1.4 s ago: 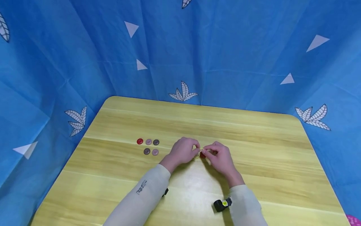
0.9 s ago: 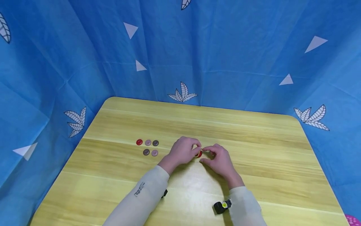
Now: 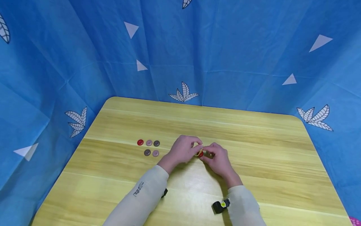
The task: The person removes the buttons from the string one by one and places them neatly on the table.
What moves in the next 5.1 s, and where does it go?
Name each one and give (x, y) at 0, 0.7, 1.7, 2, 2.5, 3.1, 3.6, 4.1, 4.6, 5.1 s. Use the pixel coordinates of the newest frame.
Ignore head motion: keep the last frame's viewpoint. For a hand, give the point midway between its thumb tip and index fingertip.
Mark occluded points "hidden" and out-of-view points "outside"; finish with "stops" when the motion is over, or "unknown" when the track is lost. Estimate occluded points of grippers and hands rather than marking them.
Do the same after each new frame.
bright red button: (201, 154) (202, 151) (201, 151) (201, 151) (201, 149) (203, 148) (203, 148) (203, 148) (202, 149) (196, 146)
left hand: (204, 146) (200, 147) (201, 148) (202, 148) (200, 147) (197, 147) (201, 148) (205, 149) (205, 150) (200, 148)

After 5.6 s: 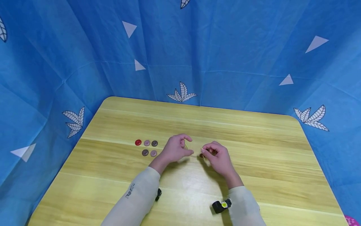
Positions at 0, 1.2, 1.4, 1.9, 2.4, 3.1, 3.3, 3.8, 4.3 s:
bright red button: hidden (199, 151) (196, 151) (192, 147) (186, 142) (177, 138) (175, 136) (170, 136) (164, 134)
yellow string: (197, 154) (199, 151) (199, 151) (196, 149) (193, 145) (190, 143) stops
left hand: (194, 146) (200, 153) (198, 152) (193, 148) (187, 143) (178, 138) (175, 137) (171, 136) (165, 135)

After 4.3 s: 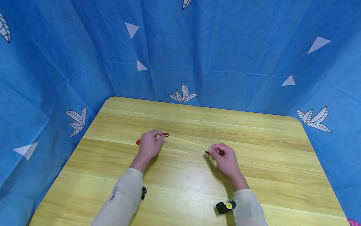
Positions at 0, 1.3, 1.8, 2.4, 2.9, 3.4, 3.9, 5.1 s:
bright red button: (165, 134) (152, 134) (143, 139) (139, 148) (136, 152) (139, 151) (138, 151) hidden
yellow string: (188, 142) (203, 154) (199, 157) stops
left hand: (166, 135) (153, 135) (144, 140) (140, 148) (136, 149) (141, 150) (140, 151) (149, 152)

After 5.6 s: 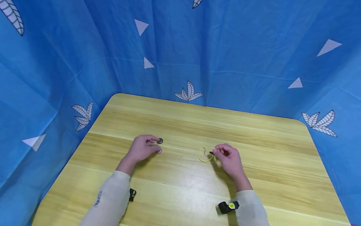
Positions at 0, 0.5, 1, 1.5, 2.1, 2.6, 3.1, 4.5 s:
left hand: (162, 144) (202, 148) (209, 151) (211, 149) (213, 148) (213, 147) (213, 146) (209, 152)

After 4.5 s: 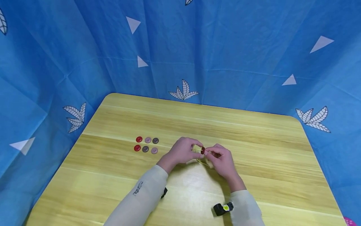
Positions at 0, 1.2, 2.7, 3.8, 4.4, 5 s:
dark maroon button: (202, 150) (190, 144) (176, 142) (168, 142) (164, 145) (156, 153)
yellow string: (200, 158) (197, 153) (192, 145) (197, 145) (203, 148) (209, 152)
left hand: (205, 151) (193, 145) (179, 143) (172, 144) (167, 147) (158, 156)
right hand: (205, 152) (212, 151) (218, 150) (225, 147) (230, 148) (228, 148)

